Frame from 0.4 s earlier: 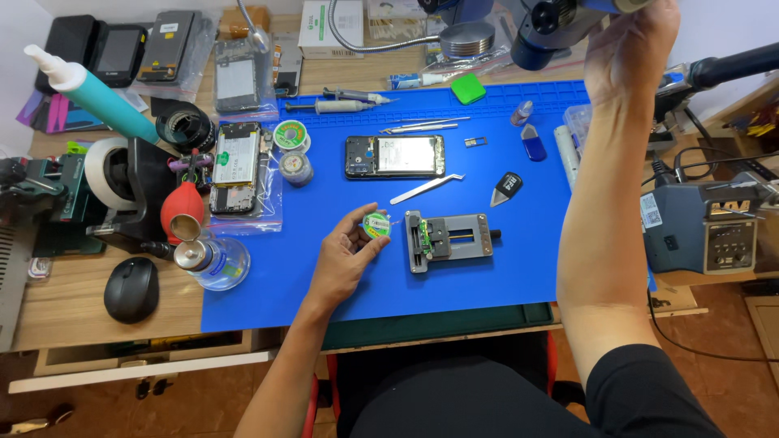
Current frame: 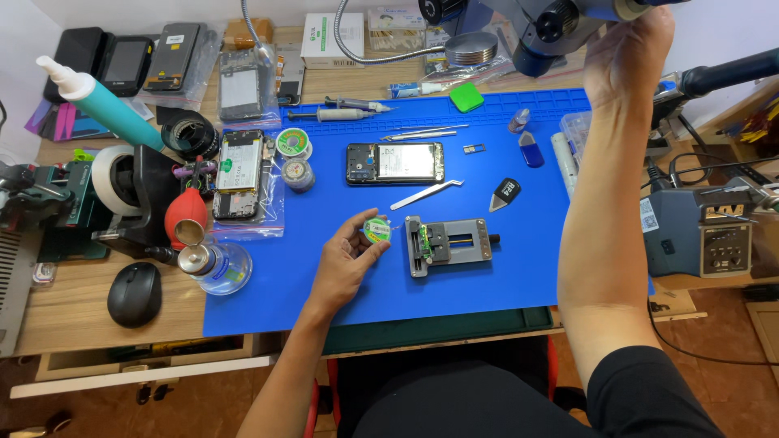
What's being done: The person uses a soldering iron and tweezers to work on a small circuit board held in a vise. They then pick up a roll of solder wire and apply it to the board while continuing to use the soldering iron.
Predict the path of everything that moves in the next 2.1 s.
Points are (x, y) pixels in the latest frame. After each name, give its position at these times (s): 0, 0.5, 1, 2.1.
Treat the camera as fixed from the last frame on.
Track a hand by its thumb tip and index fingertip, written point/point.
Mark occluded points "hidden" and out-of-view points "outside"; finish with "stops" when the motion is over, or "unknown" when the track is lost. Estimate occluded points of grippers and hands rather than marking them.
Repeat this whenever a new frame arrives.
small green-labelled wire spool: (376, 230) (376, 228) (429, 198) (485, 151)
left hand: (387, 244)/(378, 209) (386, 242)/(373, 210) (436, 211)/(433, 176) (426, 58)/(426, 57)
right hand: outside (553, 104)/(536, 107) (434, 223)/(428, 171) (491, 160)/(491, 144)

